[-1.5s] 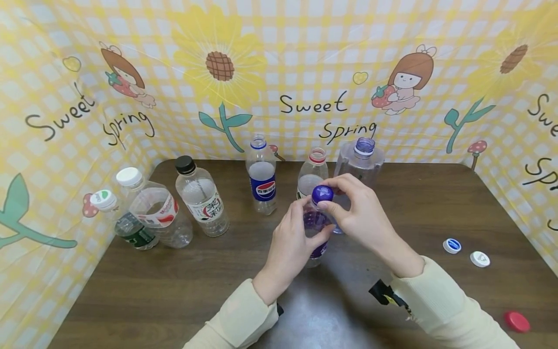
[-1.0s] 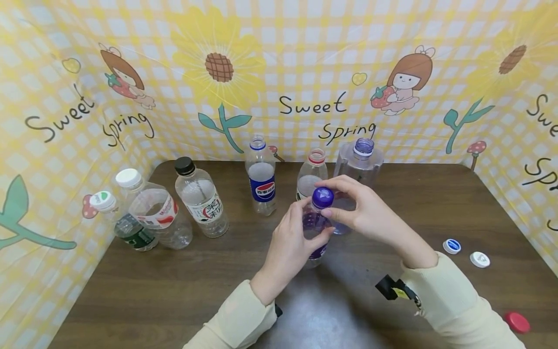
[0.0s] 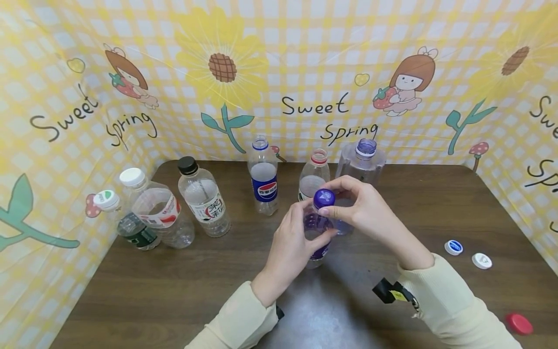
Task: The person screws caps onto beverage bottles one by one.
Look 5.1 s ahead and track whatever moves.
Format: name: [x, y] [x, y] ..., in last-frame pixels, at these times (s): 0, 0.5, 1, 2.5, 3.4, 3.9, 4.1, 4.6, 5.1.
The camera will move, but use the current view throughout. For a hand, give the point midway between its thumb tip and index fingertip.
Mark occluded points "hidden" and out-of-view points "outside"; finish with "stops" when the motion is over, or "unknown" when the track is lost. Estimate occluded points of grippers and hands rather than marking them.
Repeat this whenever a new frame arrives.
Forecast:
clear bottle with purple label: [317, 232] [318, 231] [318, 231] [317, 231] [310, 229] [279, 224] [261, 223] [217, 228] [200, 230]
purple bottle cap: [324, 199] [325, 197] [325, 196] [323, 196] [313, 194] [273, 187] [252, 186] [198, 192] [176, 195]
left hand: [315, 217] [315, 215] [314, 215] [313, 213] [304, 210] [269, 203] [249, 202] [201, 207] [182, 210]
right hand: [311, 200] [313, 196] [313, 197] [312, 194] [332, 197] [378, 204] [393, 205] [419, 216] [431, 231]

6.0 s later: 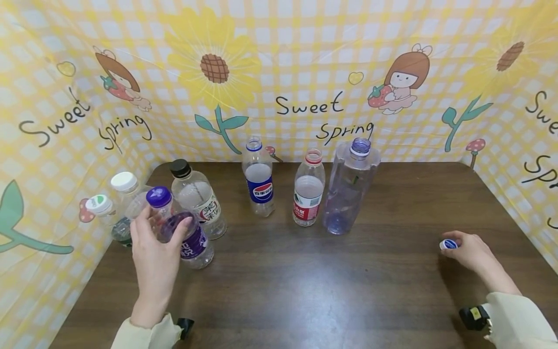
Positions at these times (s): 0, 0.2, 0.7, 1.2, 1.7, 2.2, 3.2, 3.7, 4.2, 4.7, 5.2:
Pepsi bottle with blue label: [259, 181] [259, 181] [259, 181] [259, 181] [259, 181] [259, 181] [257, 191] [265, 204] [293, 219] [323, 236] [330, 237]
white cap with blue logo: [449, 245] [448, 246] [446, 250] [444, 250] [446, 248] [453, 236] [447, 213] [434, 201] [402, 200] [369, 199] [348, 201]
left hand: [165, 212] [164, 212] [162, 211] [183, 222] [244, 187] unknown
right hand: [432, 240] [431, 241] [430, 245] [429, 246] [433, 245] [437, 233] [426, 208] [416, 198] [384, 197] [350, 198] [328, 200]

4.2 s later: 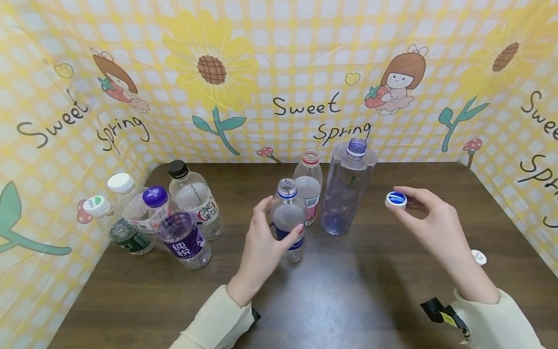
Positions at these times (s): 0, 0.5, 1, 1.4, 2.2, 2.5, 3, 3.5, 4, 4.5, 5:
Pepsi bottle with blue label: [289, 219] [317, 236] [324, 236] stops
white cap with blue logo: [396, 200] [360, 198] [338, 200] [333, 200] stops
left hand: [277, 211] [308, 224] [316, 228] [315, 228] stops
right hand: [380, 197] [346, 198] [324, 200] [320, 200] stops

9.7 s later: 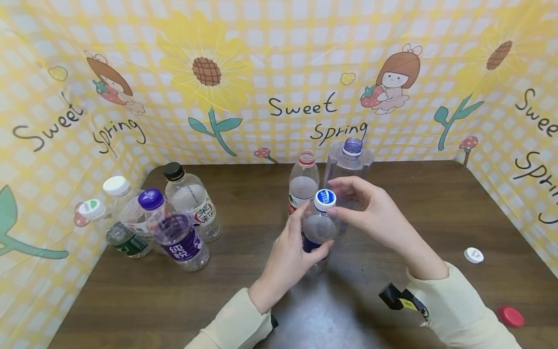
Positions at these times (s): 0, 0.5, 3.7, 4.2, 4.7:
Pepsi bottle with blue label: [318, 232] [277, 210] [242, 183] stops
white cap with blue logo: [325, 199] [270, 177] [233, 147] stops
red bottle cap: [511, 316] hidden hidden hidden [488, 289]
left hand: [309, 222] [265, 200] [266, 196] [283, 191] [287, 188]
right hand: [320, 197] [367, 205] unknown

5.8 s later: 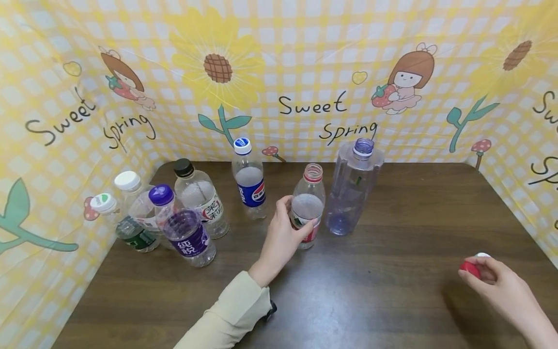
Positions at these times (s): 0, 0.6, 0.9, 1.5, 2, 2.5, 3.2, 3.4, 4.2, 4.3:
clear bottle with red label: [307, 207] [329, 236] [333, 244] stops
red bottle cap: [470, 270] [438, 239] [405, 223] [356, 210] [344, 214] stops
left hand: [295, 208] [315, 236] [320, 244] stops
right hand: [450, 263] [415, 234] [382, 220] [338, 210] [328, 212] stops

